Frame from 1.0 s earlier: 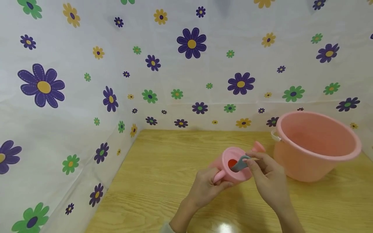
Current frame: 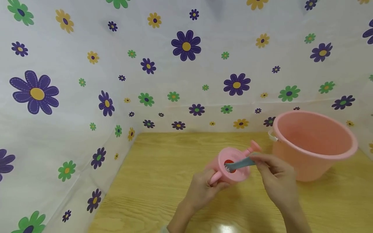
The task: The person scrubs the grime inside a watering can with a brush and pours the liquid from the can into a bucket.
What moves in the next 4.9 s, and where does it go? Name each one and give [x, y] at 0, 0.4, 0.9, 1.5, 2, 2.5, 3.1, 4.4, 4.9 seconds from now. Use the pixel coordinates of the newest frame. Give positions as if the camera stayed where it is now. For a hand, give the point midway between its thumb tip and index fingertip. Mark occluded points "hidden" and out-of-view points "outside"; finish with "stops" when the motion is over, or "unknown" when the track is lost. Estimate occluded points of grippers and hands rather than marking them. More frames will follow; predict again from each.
pink watering can: [230, 166] [231, 167] [232, 169] [226, 167] [224, 165] [219, 161] [217, 162] [210, 159] [209, 160]
small blue brush: [240, 164] [241, 166] [242, 165] [226, 163] [229, 157] [226, 161] [224, 158] hidden hidden
left hand: [214, 182] [214, 183] [214, 185] [217, 174] [213, 173] [209, 169] [208, 169] [203, 167] [201, 169]
right hand: [241, 156] [240, 157] [240, 153] [220, 156] [221, 142] [226, 158] [216, 159] [209, 142] [205, 144]

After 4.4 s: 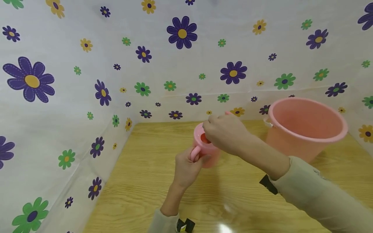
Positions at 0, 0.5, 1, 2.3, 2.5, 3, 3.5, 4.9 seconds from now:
pink watering can: [207, 146] [206, 147] [206, 146] [207, 144] [206, 144] [210, 145] [210, 145] [215, 148]
small blue brush: hidden hidden hidden [202, 132] [210, 135] [217, 138] [217, 134] [218, 138]
left hand: [200, 153] [198, 155] [198, 154] [199, 154] [197, 155] [200, 156] [200, 156] [206, 158]
right hand: [205, 129] [201, 131] [202, 130] [202, 134] [203, 135] [215, 132] [213, 124] [214, 127]

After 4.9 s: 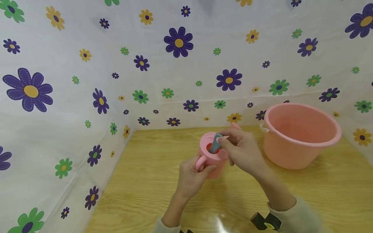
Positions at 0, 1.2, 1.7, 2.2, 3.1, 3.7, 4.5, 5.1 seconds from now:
small blue brush: [216, 144] [209, 140] [203, 141] [203, 143] [205, 142] [202, 142] [203, 143] [211, 140]
right hand: [212, 134] [202, 131] [195, 132] [193, 135] [191, 134] [189, 133] [191, 132] [203, 129]

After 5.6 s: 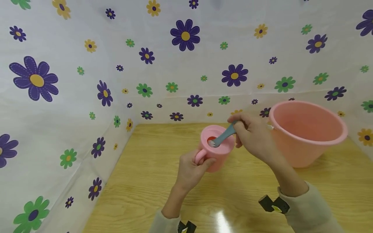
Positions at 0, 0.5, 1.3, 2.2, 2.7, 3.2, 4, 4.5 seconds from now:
pink watering can: [216, 148] [216, 148] [215, 146] [223, 150] [228, 154] [224, 152] [225, 151] [227, 152]
small blue brush: [224, 135] [224, 145] [222, 149] [230, 149] [234, 151] [232, 149] [240, 146] [238, 146]
left hand: [206, 158] [204, 160] [204, 159] [209, 163] [213, 167] stops
right hand: [222, 124] [221, 140] [219, 153] [229, 148] [232, 146] [227, 148] [240, 135] [238, 136]

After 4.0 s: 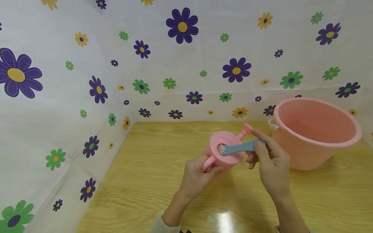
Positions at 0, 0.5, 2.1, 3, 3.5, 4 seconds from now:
small blue brush: [240, 148] [238, 148] [230, 149] [233, 146] [231, 147] [227, 148]
right hand: [240, 135] [238, 137] [229, 141] [230, 138] [232, 139] [225, 140]

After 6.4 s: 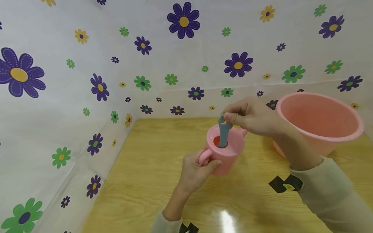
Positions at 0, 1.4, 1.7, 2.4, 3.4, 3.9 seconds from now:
pink watering can: [225, 150] [219, 145] [221, 145] [219, 144] [215, 141] [213, 142]
small blue brush: hidden [220, 130] [221, 134] [224, 143] [220, 143] [214, 132]
left hand: [212, 157] [206, 159] [206, 161] [205, 159] [200, 157] [201, 155]

